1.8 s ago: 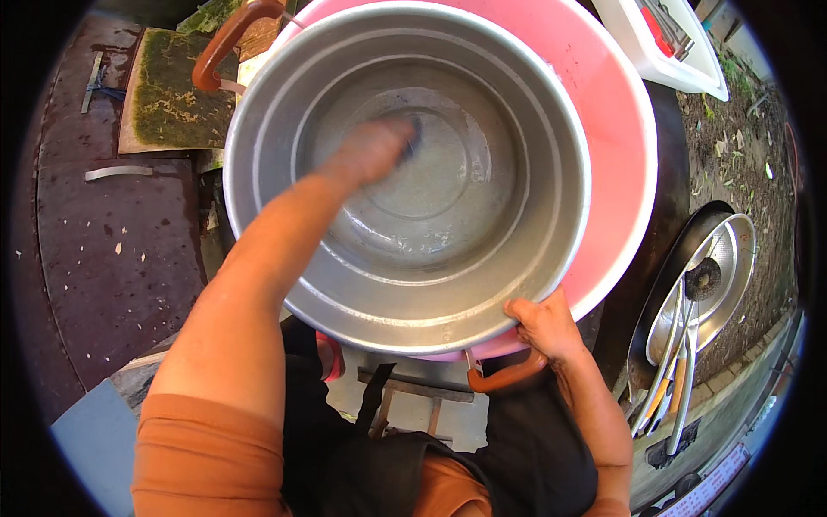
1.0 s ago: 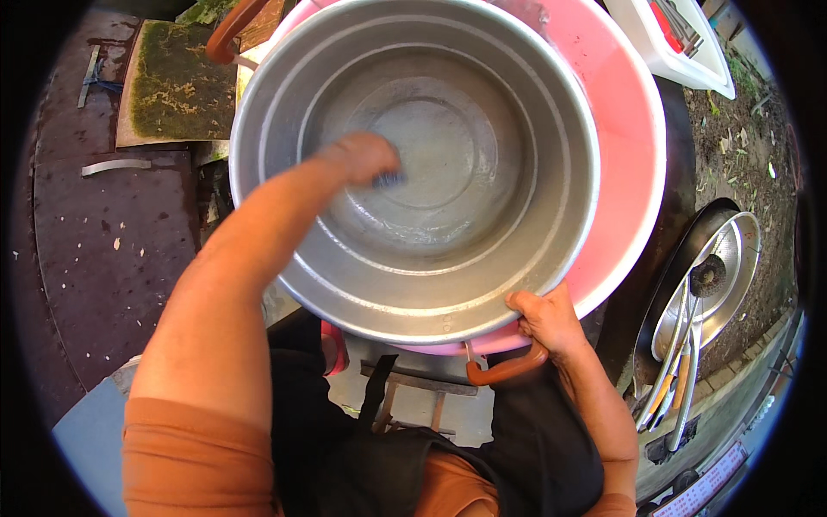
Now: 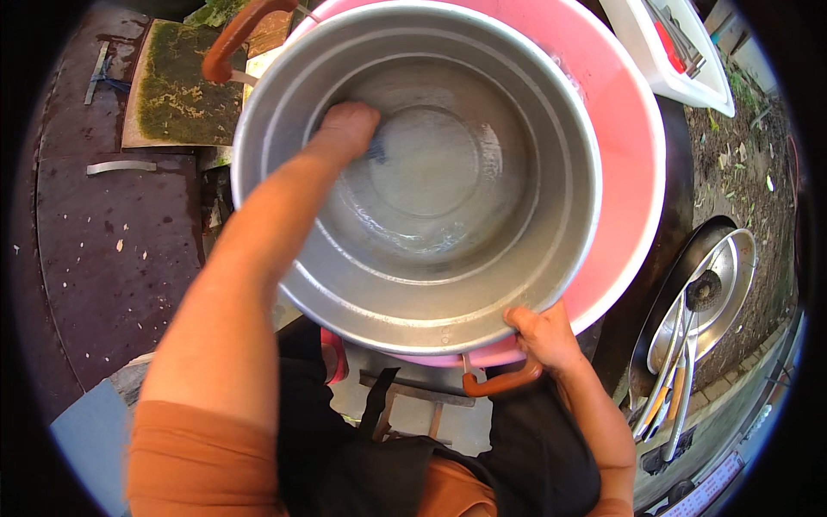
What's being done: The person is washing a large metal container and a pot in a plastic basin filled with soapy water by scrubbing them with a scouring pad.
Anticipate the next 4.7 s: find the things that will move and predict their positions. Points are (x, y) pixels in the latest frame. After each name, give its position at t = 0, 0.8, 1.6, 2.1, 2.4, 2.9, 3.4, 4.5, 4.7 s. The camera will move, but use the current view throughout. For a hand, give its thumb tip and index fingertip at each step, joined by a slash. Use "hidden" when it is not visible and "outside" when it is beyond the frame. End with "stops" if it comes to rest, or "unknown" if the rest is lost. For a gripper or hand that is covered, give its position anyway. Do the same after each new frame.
large metal pot with brown handles: (416, 176) (412, 183) (448, 149) (463, 145) (452, 152) (441, 170) (411, 132) (396, 154) (403, 145)
steel wool scouring pad: (375, 147) (356, 193) (413, 81) (392, 98) (464, 222) (520, 234) (452, 221) hidden hidden
left hand: (360, 137)/(365, 134) (349, 186)/(352, 184) (392, 99)/(390, 97) (386, 140)/(390, 134) (433, 215)/(445, 204) (498, 245)/(507, 231) (445, 226)/(451, 215) (347, 208)/(349, 200) (399, 228)/(404, 216)
right hand: (513, 314)/(506, 296) (511, 313)/(501, 297) (532, 295)/(527, 285) (556, 291)/(557, 271) (549, 287)/(559, 254) (554, 272)/(562, 242) (635, 234)/(603, 181) (584, 199)/(611, 163) (478, 296)/(490, 275)

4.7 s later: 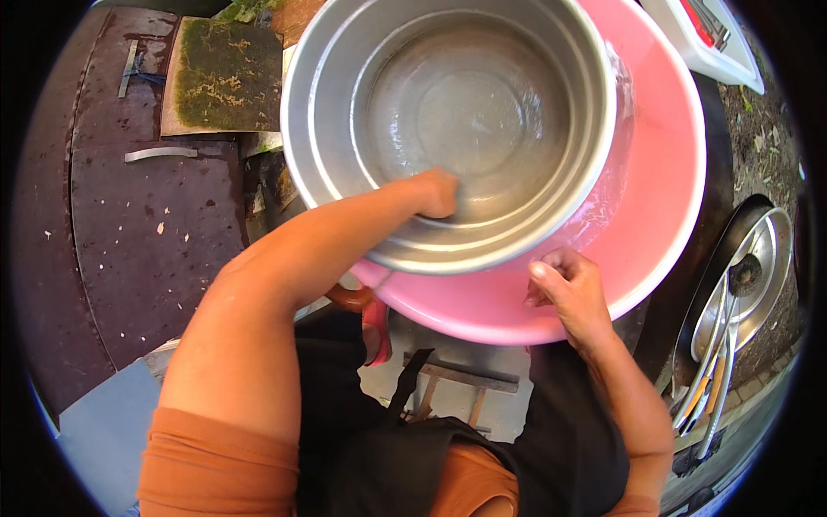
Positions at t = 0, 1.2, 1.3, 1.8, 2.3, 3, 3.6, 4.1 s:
large metal pot with brown handles: (448, 121) (473, 160) (493, 154) (517, 147) (520, 143) (483, 145) (497, 167) (489, 131)
steel wool scouring pad: hidden (549, 234) (494, 236) (565, 286) (530, 245) (669, 117) outside (669, 177)
left hand: (448, 204)/(451, 193) (526, 247)/(546, 228) (488, 245)/(511, 233) (559, 285)/(589, 261) (523, 258)/(563, 239) (671, 115)/(664, 95) outside (662, 189)/(660, 167)
right hand: (530, 266)/(540, 247) (607, 237)/(611, 211) (617, 235)/(621, 215) (673, 215)/(651, 205) (649, 211)/(654, 213) (621, 227)/(629, 216) (630, 222)/(635, 207) (715, 211)/(646, 177)

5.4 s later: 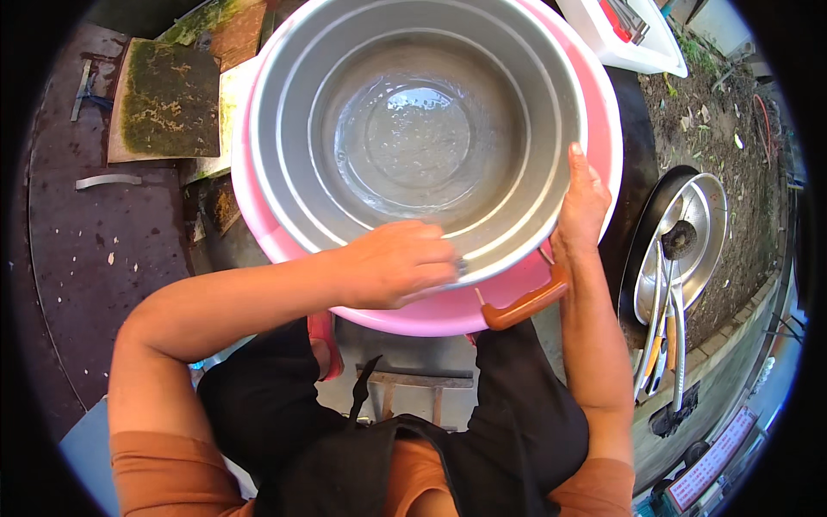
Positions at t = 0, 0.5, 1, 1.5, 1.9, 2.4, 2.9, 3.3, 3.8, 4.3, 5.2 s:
large metal pot with brown handles: (419, 134) (411, 143) (433, 101) (457, 102) (471, 105) (451, 147) (443, 132) (417, 175) (404, 161) (401, 150) (408, 136)
steel wool scouring pad: (457, 265) (436, 269) (453, 228) (354, 164) (320, 104) (322, 51) (370, 6) (415, 25) (471, 26) (533, 65) (519, 16)
left hand: (437, 282)/(450, 271) (416, 285)/(427, 278) (428, 258)/(451, 244) (350, 190)/(366, 174) (329, 113)/(328, 87) (321, 64)/(325, 41) (376, 25)/(372, 7) (409, 37)/(414, 17) (467, 43)/(464, 23) (528, 77)/(530, 58) (521, 40)/(523, 25)
right hand: (574, 144)/(557, 151) (569, 131)/(552, 140) (550, 156)/(564, 143) (564, 180)/(567, 161) (578, 185)/(576, 158) (575, 200)/(577, 171) (559, 213)/(563, 188) (558, 180)/(560, 156) (529, 225)/(529, 204) (521, 231)/(522, 211) (521, 228)/(525, 212)

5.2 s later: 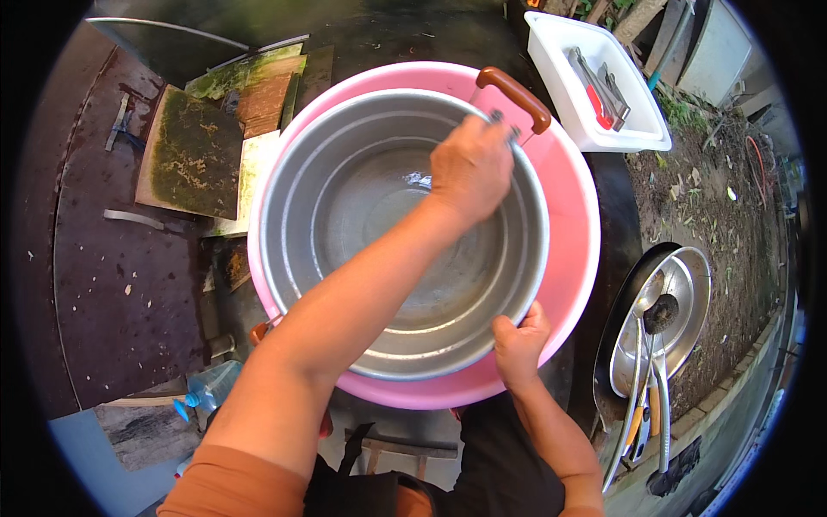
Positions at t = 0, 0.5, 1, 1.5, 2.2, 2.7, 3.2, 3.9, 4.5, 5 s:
large metal pot with brown handles: (404, 234) (401, 242) (403, 250) (412, 249) (406, 208) (387, 223) (381, 225) (398, 204) (402, 213) (416, 205)
steel wool scouring pad: (504, 127) (515, 157) (339, 126) (371, 122) (281, 201) (314, 189) (432, 228) (449, 213) (461, 203) (462, 239)
left hand: (505, 150)/(508, 134) (516, 188)/(525, 175) (339, 138)/(338, 133) (365, 132)/(367, 126) (291, 184)/(297, 172) (323, 203)/(316, 171) (432, 271)/(438, 242) (474, 186)/(490, 159) (447, 237)/(458, 217) (449, 263)/(463, 249)
right hand: (498, 318)/(503, 304) (503, 318)/(505, 308) (511, 313)/(514, 302) (523, 309)/(524, 301) (532, 223)/(555, 187) (414, 291)/(417, 282) (435, 294)/(445, 268) (428, 319)/(426, 294) (425, 299)/(421, 295) (425, 303)/(421, 310)

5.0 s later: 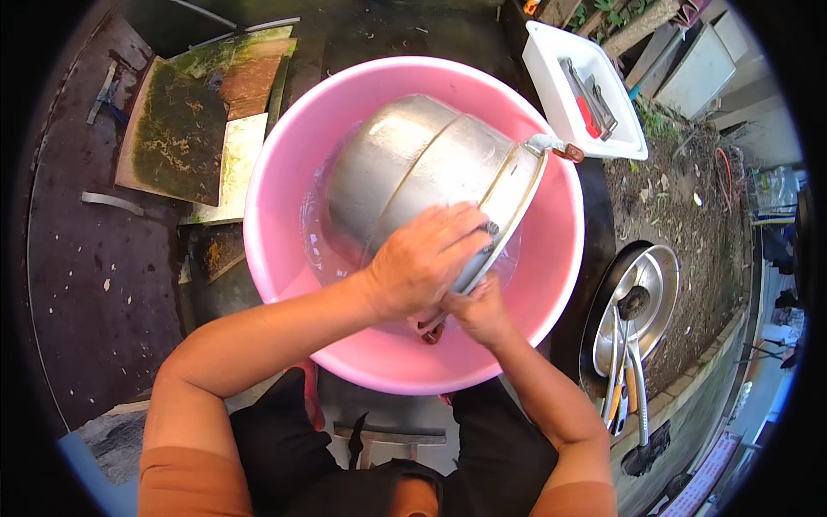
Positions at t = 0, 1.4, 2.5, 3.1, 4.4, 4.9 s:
large metal pot with brown handles: (433, 196) (378, 239) (413, 244) (438, 233) (449, 226) (450, 218)
steel wool scouring pad: (487, 231) (348, 138) (445, 242) (458, 163) (505, 151) (493, 185)
left hand: (473, 253)/(490, 240) (353, 154)/(362, 138) (418, 255)/(435, 249) (453, 181)/(464, 174) (496, 153)/(502, 152) (497, 240)/(510, 230)
right hand: (438, 291)/(436, 298) (410, 305)/(403, 281) (477, 348)/(486, 345) (520, 310)/(517, 298) (534, 284)/(529, 279) (536, 283)/(537, 266)

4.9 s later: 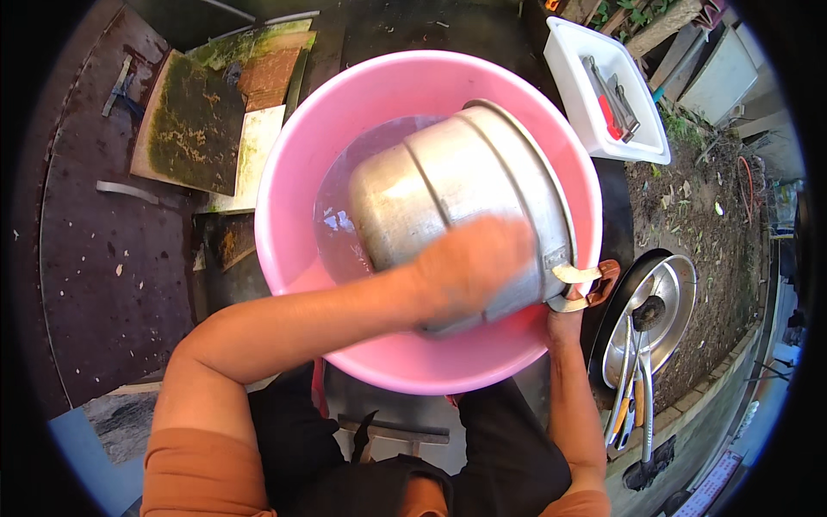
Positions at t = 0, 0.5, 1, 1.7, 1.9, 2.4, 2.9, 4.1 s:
large metal pot with brown handles: (463, 213) (471, 215) (479, 214) (466, 218) (458, 222) (460, 226) (443, 222) (424, 224)
steel wool scouring pad: (503, 181) (487, 219) (394, 156) (389, 150) (410, 176) (465, 251) (385, 134) (426, 124)
left hand: (505, 239)/(519, 229) (456, 228)/(470, 216) (393, 179)/(404, 160) (401, 175)/(414, 166) (445, 306)/(458, 303) (438, 281)/(459, 265) (386, 157)/(399, 136) (420, 125)/(431, 127)
right hand: (548, 284)/(551, 267) (546, 288)/(551, 267) (545, 293)/(548, 285) (522, 171)/(559, 166) (524, 190)/(554, 190) (530, 229)/(547, 235) (514, 237)/(532, 240) (494, 262)/(516, 259)

